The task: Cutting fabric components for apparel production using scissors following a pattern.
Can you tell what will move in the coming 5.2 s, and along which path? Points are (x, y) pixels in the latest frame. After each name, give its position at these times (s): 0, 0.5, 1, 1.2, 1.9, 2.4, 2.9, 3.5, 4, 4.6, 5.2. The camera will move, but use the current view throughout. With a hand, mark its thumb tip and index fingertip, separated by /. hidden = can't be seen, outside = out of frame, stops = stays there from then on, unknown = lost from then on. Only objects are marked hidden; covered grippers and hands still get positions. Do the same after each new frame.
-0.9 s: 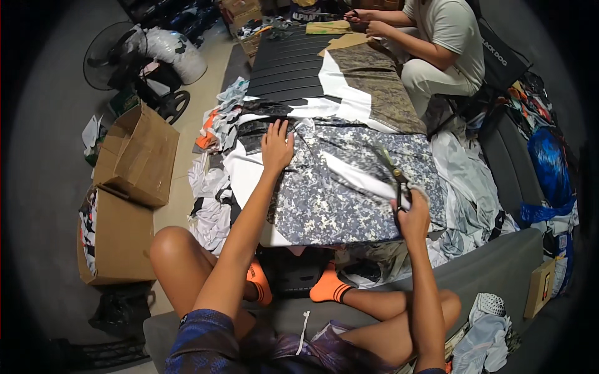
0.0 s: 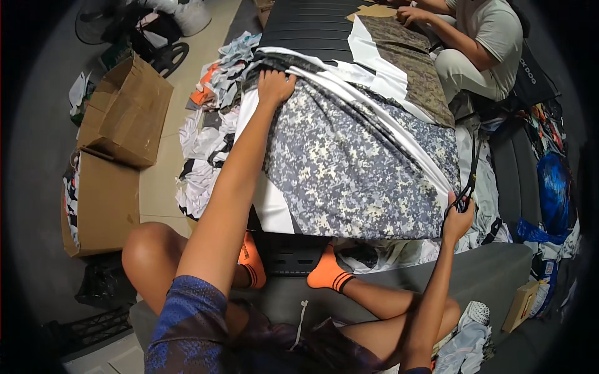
large black scissors: (471, 178) (478, 196) (478, 179) (482, 187) (373, 216) (334, 259) (332, 250) (330, 245) (332, 240) (336, 252) (330, 247)
gray camouflage fabric with white borders: (354, 159) (365, 150) (352, 143) (355, 146) (339, 150) (331, 154) stops
left hand: (293, 74)/(280, 76) (327, 62)/(314, 62) (300, 81)/(292, 70) (303, 79)/(290, 66) (281, 145)/(292, 124) (285, 126)/(293, 109) (275, 126)/(272, 105) (277, 127)/(274, 105) (276, 126)/(273, 105) (280, 185)/(289, 159) (283, 202)/(299, 165)
right hand: (452, 195)/(464, 200) (463, 201)/(476, 207) (457, 197)/(471, 201) (462, 199)/(476, 202) (357, 249)/(366, 247) (333, 292)/(342, 299) (336, 272)/(345, 291) (342, 267)/(354, 287) (332, 265)/(347, 280) (334, 280)/(344, 288) (324, 275)/(335, 283)

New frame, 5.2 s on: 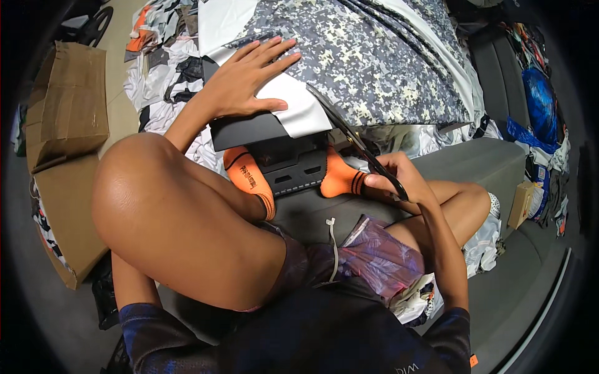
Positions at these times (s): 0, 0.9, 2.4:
right hand: (364, 181)/(374, 187) (363, 175)/(381, 182) (375, 168)/(393, 175)

